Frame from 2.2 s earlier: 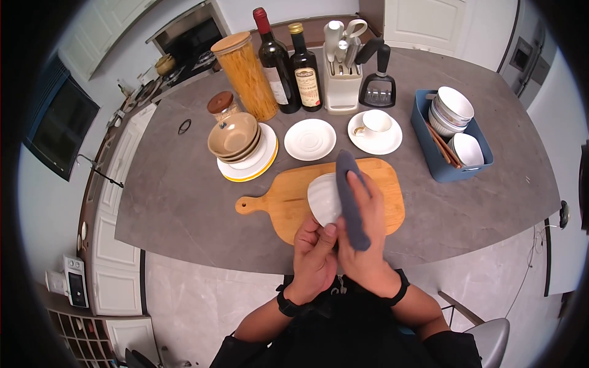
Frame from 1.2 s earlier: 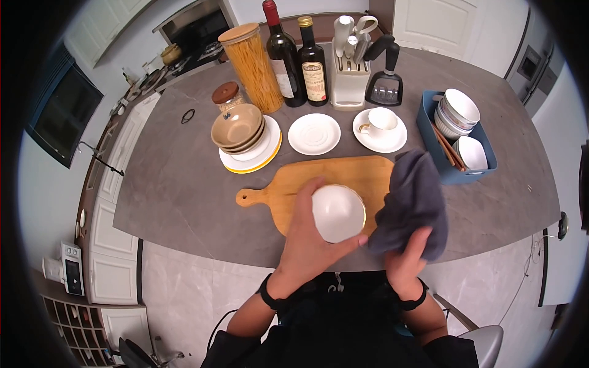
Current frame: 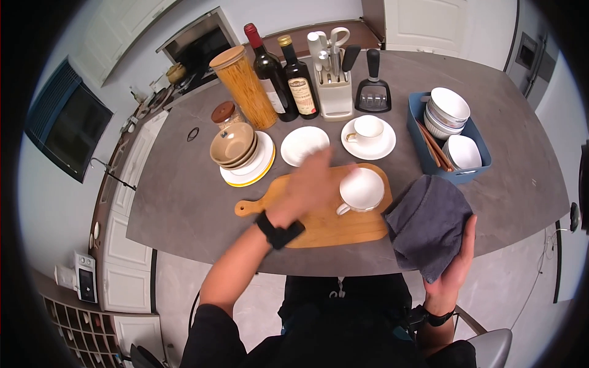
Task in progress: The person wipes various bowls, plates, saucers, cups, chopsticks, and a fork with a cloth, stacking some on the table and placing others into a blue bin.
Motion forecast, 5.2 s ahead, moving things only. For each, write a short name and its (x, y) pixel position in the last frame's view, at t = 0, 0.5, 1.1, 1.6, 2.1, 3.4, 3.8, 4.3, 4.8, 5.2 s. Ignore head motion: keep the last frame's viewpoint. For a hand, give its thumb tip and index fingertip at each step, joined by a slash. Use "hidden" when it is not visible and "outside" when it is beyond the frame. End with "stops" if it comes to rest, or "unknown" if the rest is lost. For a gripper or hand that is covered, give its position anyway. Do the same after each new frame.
wide white ribbed teacup: (362, 190) (362, 190) (362, 190) (362, 190) (362, 190) (362, 190) (367, 190) (308, 129) (306, 132) (305, 132)
small white saucer: (305, 145) (311, 144) (273, 215) (272, 240) (264, 221) (307, 142) stops
dark gray cloth: (428, 225) (425, 242) (274, 228) (274, 210) (292, 202) (407, 253) stops
left hand: (350, 173)/(328, 150) (293, 129)/(290, 127) (218, 221)/(261, 203) (232, 238)/(261, 212) (219, 223)/(253, 198) (291, 140)/(285, 127) (372, 209)/(357, 159) (311, 145)/(308, 109) (308, 150)/(309, 114) (306, 149)/(308, 108)
right hand: (476, 217)/(447, 195) (462, 239)/(441, 219) (260, 276)/(257, 222) (266, 223)/(267, 189) (271, 247)/(270, 192) (433, 234)/(420, 228) stops

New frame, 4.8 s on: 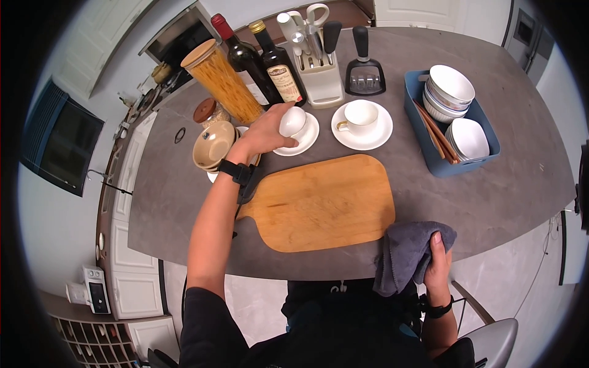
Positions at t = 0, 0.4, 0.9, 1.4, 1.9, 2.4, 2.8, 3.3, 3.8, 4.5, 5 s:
white cup with gold handle: (361, 116) (361, 116) (361, 116) (361, 120) (357, 249) (330, 193) (352, 209) (320, 215) (331, 230) (342, 237) (326, 200)
dark gray cloth: (410, 254) (409, 254) (409, 250) (432, 230) (365, 228) (350, 227) (368, 239) (389, 229) (345, 258) (370, 240) (383, 222)
left hand: (295, 144)/(293, 103) (293, 143)/(292, 98) (312, 131)/(308, 92) (354, 138)/(361, 128) (343, 268)/(348, 256) (329, 226)/(327, 219) (352, 237)/(349, 214) (333, 245)/(309, 191) (331, 252)/(323, 207) (335, 248)/(340, 216) (318, 208)/(321, 177)
right hand: (436, 234)/(422, 225) (436, 233)/(420, 226) (439, 231)/(425, 221) (472, 249)/(447, 217) (359, 222)/(339, 202) (336, 226)/(334, 198) (385, 207)/(351, 194) (425, 232)/(404, 190) (340, 250)/(337, 238) (365, 224)/(352, 203) (417, 192)/(390, 183)

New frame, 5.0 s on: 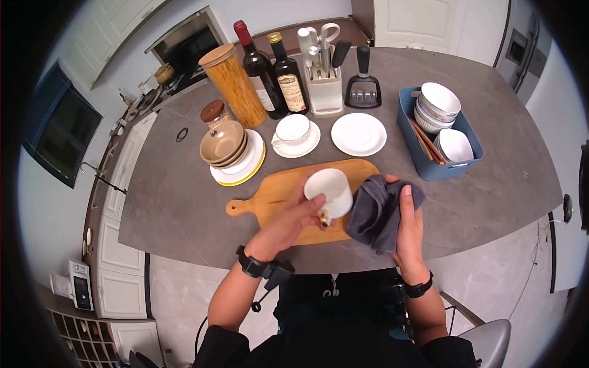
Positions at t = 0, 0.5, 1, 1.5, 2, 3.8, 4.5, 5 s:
white cup with gold handle: (329, 193) (310, 178) stops
larger white saucer: (359, 134) (359, 134) (361, 132) (373, 128) (378, 221) (338, 216) (287, 197) (268, 202)
dark gray cloth: (380, 213) (395, 225) (400, 227) (416, 235) (374, 211) (328, 232) (319, 238) (393, 179)
left hand: (324, 196)/(324, 173) (321, 193)/(305, 162) (372, 156)/(366, 150) (366, 123)/(360, 128) (357, 253)/(364, 233) (265, 215)/(328, 198) (240, 205)/(277, 182) (217, 209)/(246, 181)
right hand: (410, 184)/(386, 179) (439, 201)/(418, 186) (443, 213)/(420, 203) (463, 230)/(441, 210) (362, 228)/(364, 183) (301, 300)/(290, 243) (317, 288)/(302, 249) (363, 209)/(370, 182)

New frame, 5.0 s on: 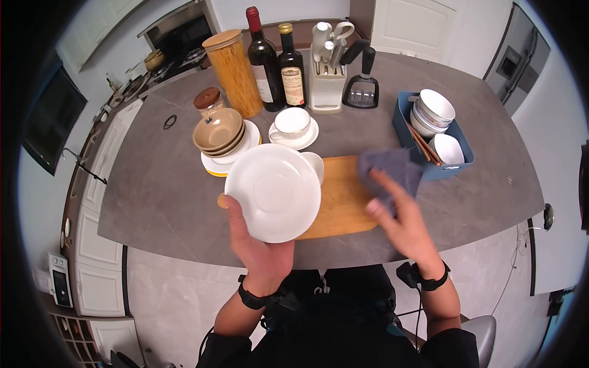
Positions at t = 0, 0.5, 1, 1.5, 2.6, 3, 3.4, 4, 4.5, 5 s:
white cup with gold handle: (313, 167) (313, 167) (307, 171) (313, 164) (360, 123) stops
larger white saucer: (273, 192) (339, 154) (355, 130) stops
dark gray cloth: (391, 177) (370, 202) stops
bunch of wooden chopsticks: (423, 145) (423, 145) (423, 145) (423, 145) (423, 145) (423, 145) (421, 142) (433, 123) (291, 203) (375, 213)
left hand: (223, 197)/(253, 168) (277, 173)/(287, 154) (311, 190)/(291, 159) (304, 178)/(302, 165) (351, 132)/(351, 118) (353, 220)/(355, 196) (350, 275)/(358, 251) (326, 251)/(333, 229) (289, 188)/(308, 206) (350, 248)/(365, 246)
right hand: (372, 202)/(375, 177) (363, 138)/(360, 147) (373, 128)/(374, 132) (389, 156)/(393, 144) (414, 205)/(413, 202) (411, 205)/(409, 202) (425, 122)/(432, 121) (436, 138)/(436, 144) (322, 242)/(332, 240) (371, 173)/(355, 188)

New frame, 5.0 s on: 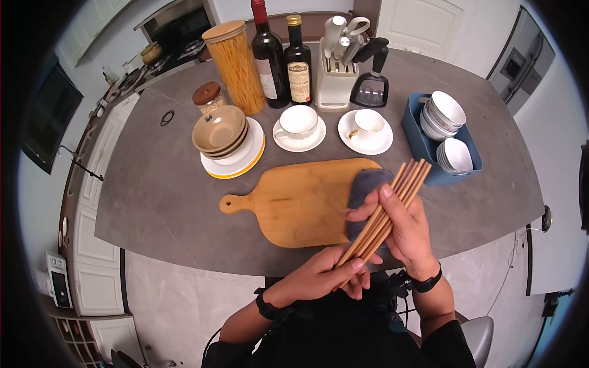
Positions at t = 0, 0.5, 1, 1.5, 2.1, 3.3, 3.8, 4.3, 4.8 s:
dark gray cloth: (370, 202) (381, 208) (356, 219) (362, 211) (376, 185) (318, 279) (378, 193) (378, 204) (378, 204)
bunch of wooden chopsticks: (385, 221) (304, 212) (344, 201) (360, 215) (363, 229) (292, 238) (262, 207) (280, 193) (290, 192)
left hand: (363, 261)/(377, 256) (296, 238)/(315, 243) (340, 242)/(348, 255) (352, 262)/(349, 272) (351, 270)/(349, 282) (279, 192)/(293, 195) (244, 144)/(256, 147) (274, 149)/(276, 149) (296, 202)/(296, 179)
right hand: (389, 185)/(371, 200) (363, 247)/(366, 203) (399, 232)/(359, 196) (370, 191)/(357, 189) (395, 157)/(375, 151) (308, 285)/(300, 285) (372, 216)/(392, 181) (295, 235)/(300, 202) (307, 228)/(309, 199)

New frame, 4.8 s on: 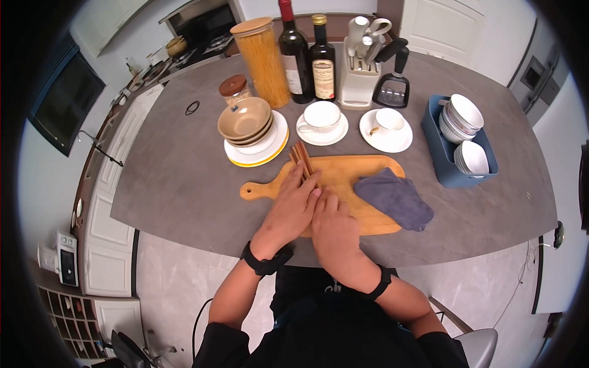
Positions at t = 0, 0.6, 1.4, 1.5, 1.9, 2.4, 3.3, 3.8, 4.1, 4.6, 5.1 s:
dark gray cloth: (394, 198) (394, 198) (394, 198) (394, 198) (394, 198) (394, 198) (391, 195) (439, 184) (409, 208) (394, 227) (379, 255)
bunch of wooden chopsticks: (310, 182) (315, 193) (315, 189) (315, 188) (317, 188) stops
metal fork: hidden hidden hidden hidden (463, 162) (364, 210) (375, 228) (379, 223) (388, 223) (404, 191) (264, 195)
left hand: (315, 192)/(316, 170) (318, 193)/(317, 171) (342, 215)/(342, 187) (345, 220)/(345, 195) (339, 227)/(334, 199) (378, 227)/(377, 208) (374, 234)/(373, 253) (375, 243)/(375, 263) (375, 238)/(377, 260) (353, 222)/(354, 227) (264, 182)/(276, 190)
right hand: (324, 219)/(328, 190) (444, 135)/(445, 131) (453, 153)/(451, 150) (454, 151)/(453, 150) (453, 145)/(458, 152) (390, 232)/(382, 229) (397, 200)/(408, 168) (456, 175)/(442, 159) (414, 197)/(391, 193) (382, 236)/(383, 223) (369, 268)/(371, 256)

